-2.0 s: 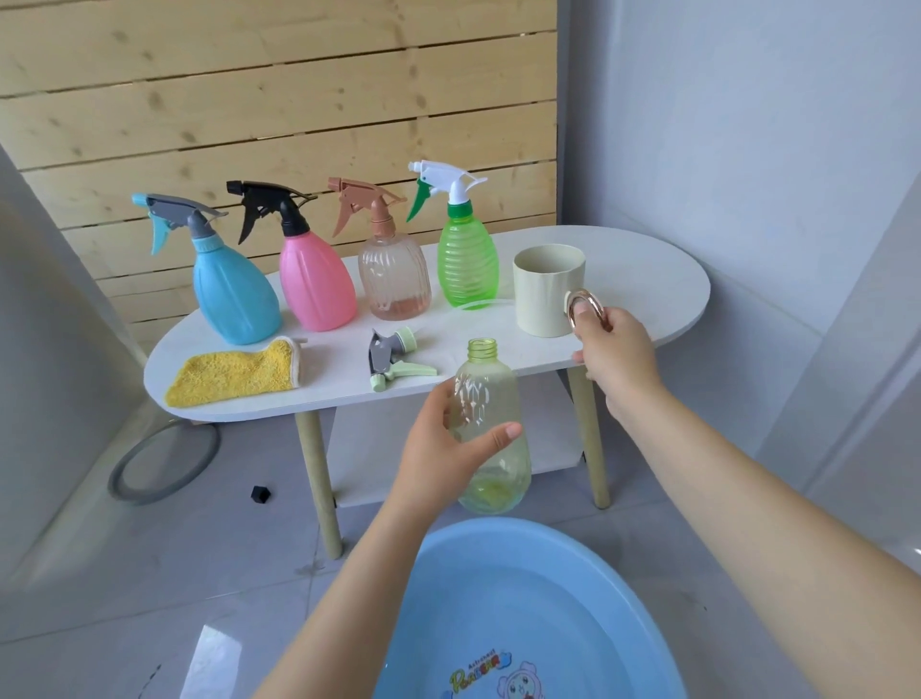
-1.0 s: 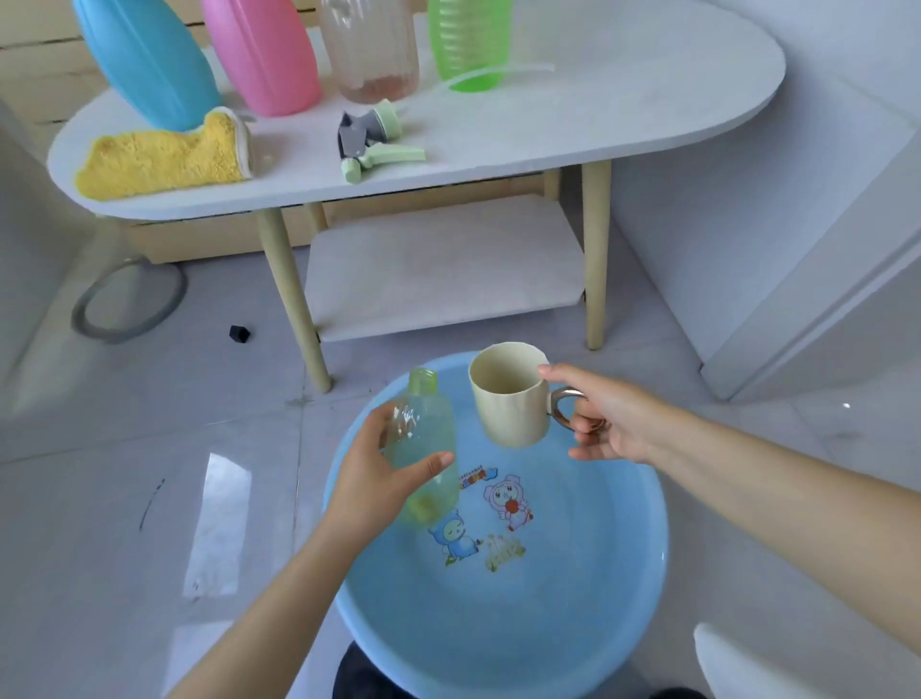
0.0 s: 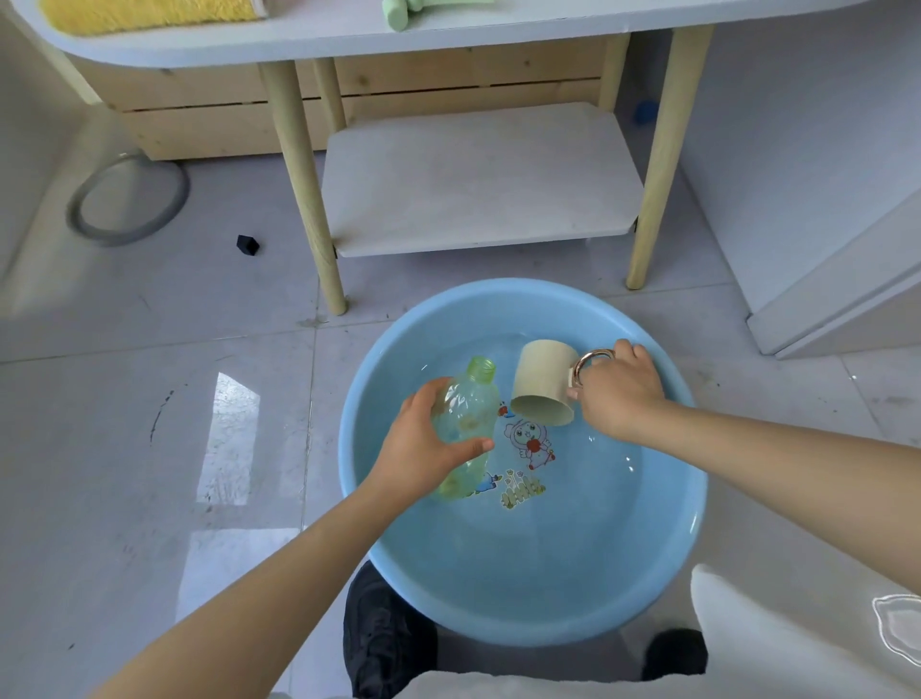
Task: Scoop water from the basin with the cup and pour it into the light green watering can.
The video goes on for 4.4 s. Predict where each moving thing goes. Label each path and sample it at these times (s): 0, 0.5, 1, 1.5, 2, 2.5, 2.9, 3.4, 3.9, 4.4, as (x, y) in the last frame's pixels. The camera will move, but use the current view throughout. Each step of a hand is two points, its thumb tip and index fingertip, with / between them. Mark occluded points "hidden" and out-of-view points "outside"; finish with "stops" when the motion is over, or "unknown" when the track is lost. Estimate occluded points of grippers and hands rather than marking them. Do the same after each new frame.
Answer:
light green translucent spray bottle: (468, 427) (464, 432) (459, 430) (470, 419) (483, 418) stops
cream cup with gold ring handle: (545, 382) (543, 400) (541, 400) (538, 358) (514, 330) (520, 319) (522, 310) (519, 304) stops
left hand: (493, 440)/(454, 377) (488, 446)/(450, 384) (490, 443)/(446, 386) (502, 439)/(464, 379) (516, 435)/(476, 374) stops
right hand: (564, 378)/(584, 390) (539, 399)/(586, 411) (543, 392)/(588, 410) (556, 357)/(591, 387) (538, 336)/(610, 352) (541, 329)/(597, 361) (542, 326)/(608, 359) (538, 327)/(607, 358) (535, 333)/(604, 361) (530, 342)/(601, 366)

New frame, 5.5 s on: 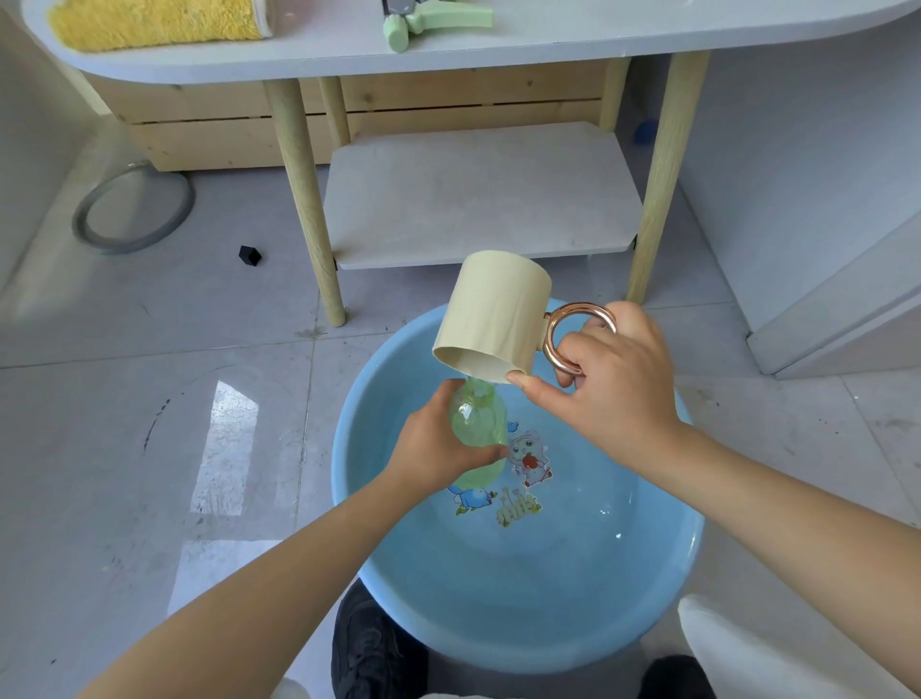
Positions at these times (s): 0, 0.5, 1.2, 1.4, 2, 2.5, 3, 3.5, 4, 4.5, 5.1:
light green translucent spray bottle: (479, 429) (476, 425) (458, 432) (460, 433) (460, 437) (462, 437) (480, 439) stops
cream cup with gold ring handle: (492, 316) (500, 311) (532, 369) (539, 387) (547, 399) (545, 398) (515, 347) (511, 337) (507, 330) (502, 324) (497, 321)
left hand: (509, 444)/(469, 383) (506, 435)/(470, 378) (491, 442)/(452, 389) (494, 443)/(451, 383) (495, 447)/(455, 390) (494, 447)/(453, 399) (508, 450)/(478, 398) (513, 449)/(482, 395) (511, 447)/(478, 391) (512, 450)/(473, 385) (510, 445)/(473, 382)
right hand: (517, 361)/(580, 382) (512, 355)/(580, 382) (527, 391)/(575, 392) (531, 394)/(579, 405) (558, 407)/(584, 424) (563, 391)/(601, 414) (539, 352)/(577, 384) (533, 353)/(586, 380) (534, 352)/(581, 377) (530, 347)/(574, 373) (526, 351)/(570, 372)

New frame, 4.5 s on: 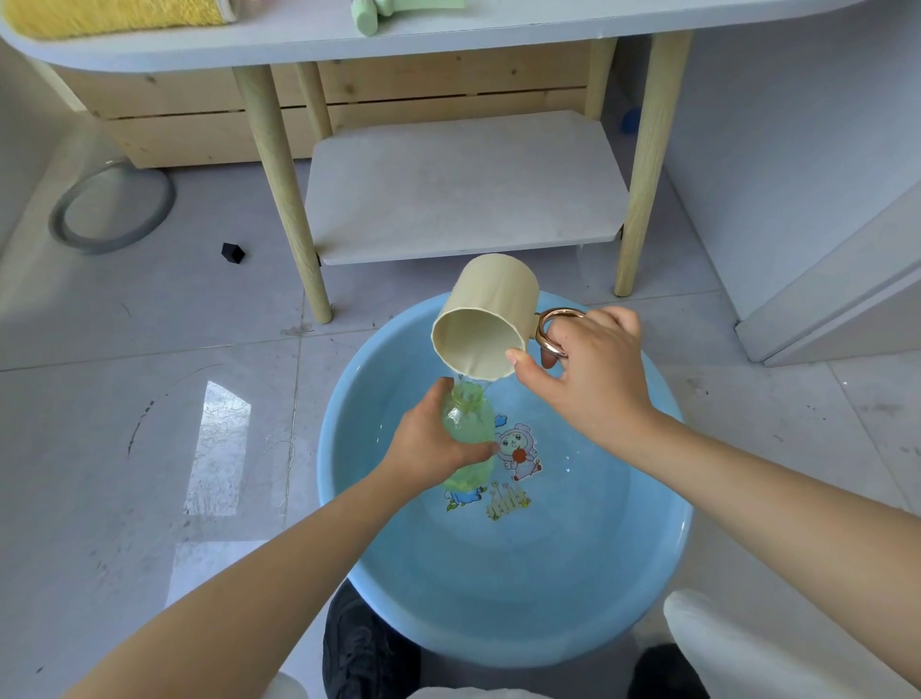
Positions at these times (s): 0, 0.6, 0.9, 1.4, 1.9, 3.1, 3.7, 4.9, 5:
light green translucent spray bottle: (469, 431) (468, 430) (466, 428) (465, 428) (462, 429) (446, 439) (465, 440) stops
cream cup with gold ring handle: (485, 317) (480, 313) (472, 310) (466, 309) (494, 308) (530, 386) (497, 346) (485, 318) (484, 315)
left hand: (499, 444)/(460, 380) (498, 439)/(460, 376) (497, 437)/(459, 379) (495, 434)/(456, 373) (492, 433)/(460, 387) (475, 440)/(448, 399) (493, 444)/(467, 398) (494, 441)/(462, 385) (494, 441)/(462, 385)
right hand: (514, 340)/(559, 364) (509, 344)/(555, 364) (505, 343)/(549, 359) (499, 346)/(547, 355) (513, 336)/(558, 356) (548, 378)/(582, 410) (516, 355)/(580, 388) (512, 346)/(561, 371) (511, 343)/(561, 369)

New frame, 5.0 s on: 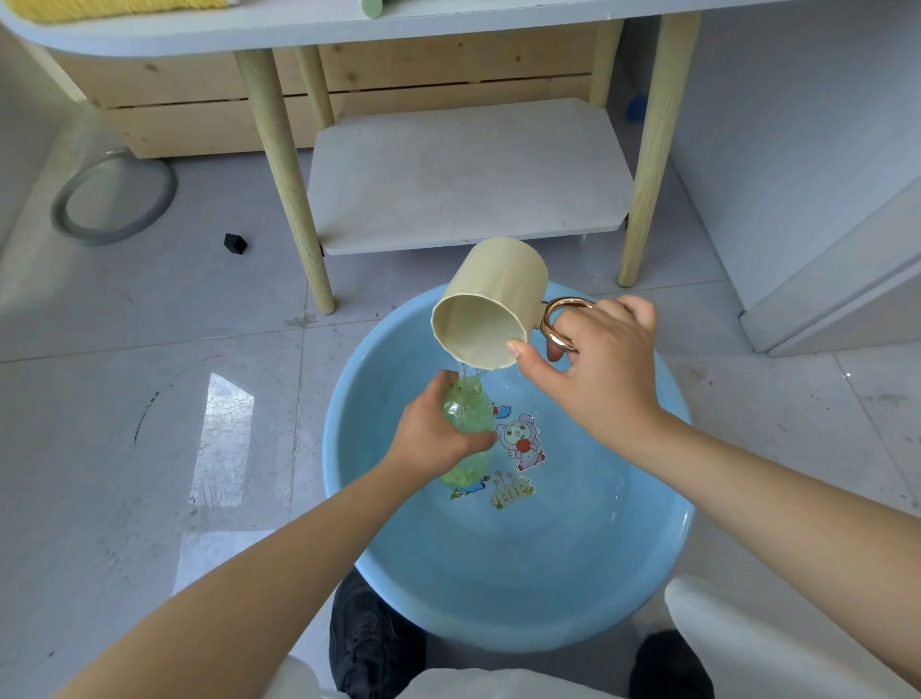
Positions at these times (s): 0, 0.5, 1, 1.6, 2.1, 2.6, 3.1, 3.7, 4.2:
light green translucent spray bottle: (469, 425) (469, 427) (469, 426) (465, 426) (452, 424) (447, 407) (444, 215) outside outside
cream cup with gold ring handle: (489, 303) (485, 302) (483, 299) (496, 299) (522, 320) (535, 327) (578, 161) outside outside
left hand: (499, 429)/(466, 375) (497, 431)/(463, 376) (498, 432)/(466, 377) (495, 432)/(468, 385) (480, 430)/(455, 387) (478, 408)/(450, 363) (501, 230)/(458, 169) outside outside
right hand: (516, 331)/(566, 357) (514, 333)/(565, 356) (513, 334)/(564, 353) (517, 328)/(565, 355) (564, 360)/(585, 336) (553, 324)/(607, 351) (640, 96)/(701, 185) outside outside

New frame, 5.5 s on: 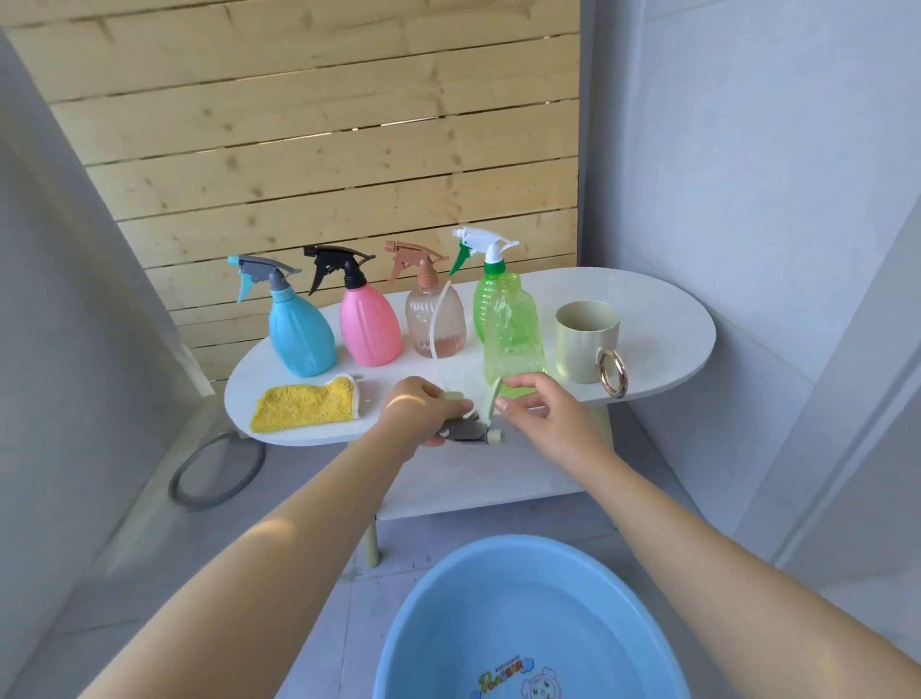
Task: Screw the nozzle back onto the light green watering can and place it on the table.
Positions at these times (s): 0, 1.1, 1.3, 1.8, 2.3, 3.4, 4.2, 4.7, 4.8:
grey and pale green spray nozzle with tube: (469, 424) (617, 175) (602, 135) (609, 158) (627, 199) (519, 262) stops
left hand: (471, 403)/(444, 401) (502, 303)/(505, 305) (491, 271)/(501, 276) (497, 254)/(520, 262) (500, 267)/(506, 274) (511, 290)/(493, 275) (520, 284)/(496, 275) (518, 278)/(497, 276) (520, 285)/(500, 278)
right hand: (496, 399)/(502, 386) (660, 117)/(661, 164) (638, 78)/(632, 123) (648, 91)/(629, 139) (654, 148)/(642, 170) (490, 242)/(496, 237) (487, 248)/(524, 251) (523, 235)/(499, 236) (521, 240)/(500, 240)

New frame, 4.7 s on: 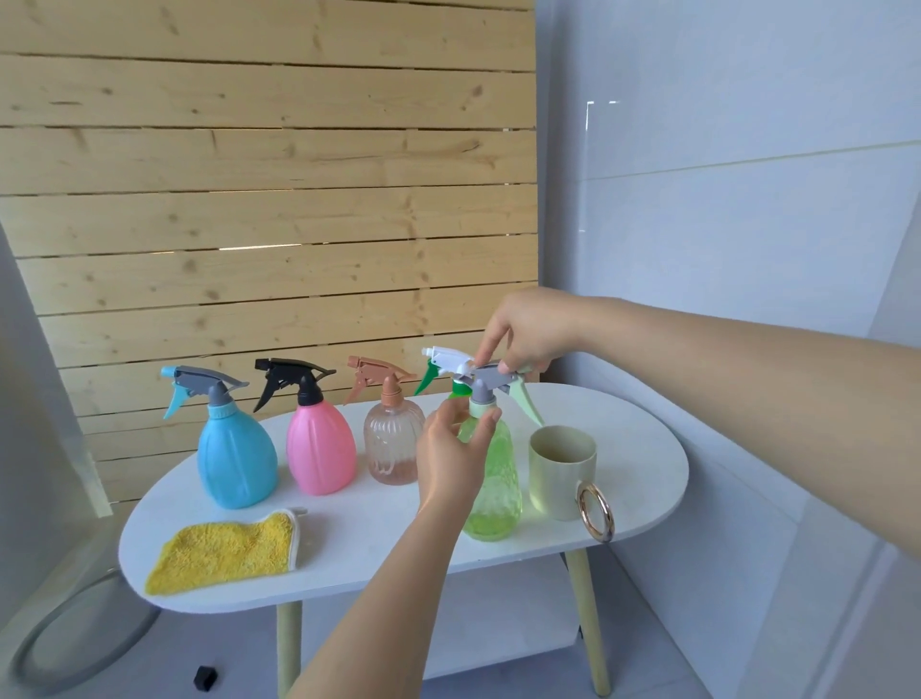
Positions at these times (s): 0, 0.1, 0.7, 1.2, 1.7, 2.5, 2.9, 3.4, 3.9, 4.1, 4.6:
light green translucent spray bottle: (491, 480) (492, 479) (489, 477) (489, 477) (488, 477) (485, 477) (486, 478) (485, 479) (485, 478) (484, 476) (525, 381)
grey and pale green spray nozzle with tube: (494, 383) (494, 384) (473, 390) (477, 380) (491, 386) (483, 390) (470, 386) (466, 388) (468, 382) (466, 379) (512, 274)
left hand: (493, 405)/(470, 399) (495, 412)/(472, 401) (507, 466)/(464, 413) (506, 466)/(462, 412) (507, 467)/(460, 414) (507, 468)/(458, 414) (506, 469)/(457, 420) (500, 473)/(455, 422) (505, 477)/(454, 425) (508, 478)/(453, 427) (545, 366)/(495, 326)
right hand: (500, 362)/(474, 362) (498, 367)/(476, 366) (447, 376)/(478, 379) (472, 360)/(437, 353) (470, 375)/(492, 376) (496, 379)/(463, 375) (440, 379)/(459, 377) (423, 363)/(483, 354) (438, 366)/(481, 382) (474, 381)/(475, 379) (527, 269)/(523, 267)

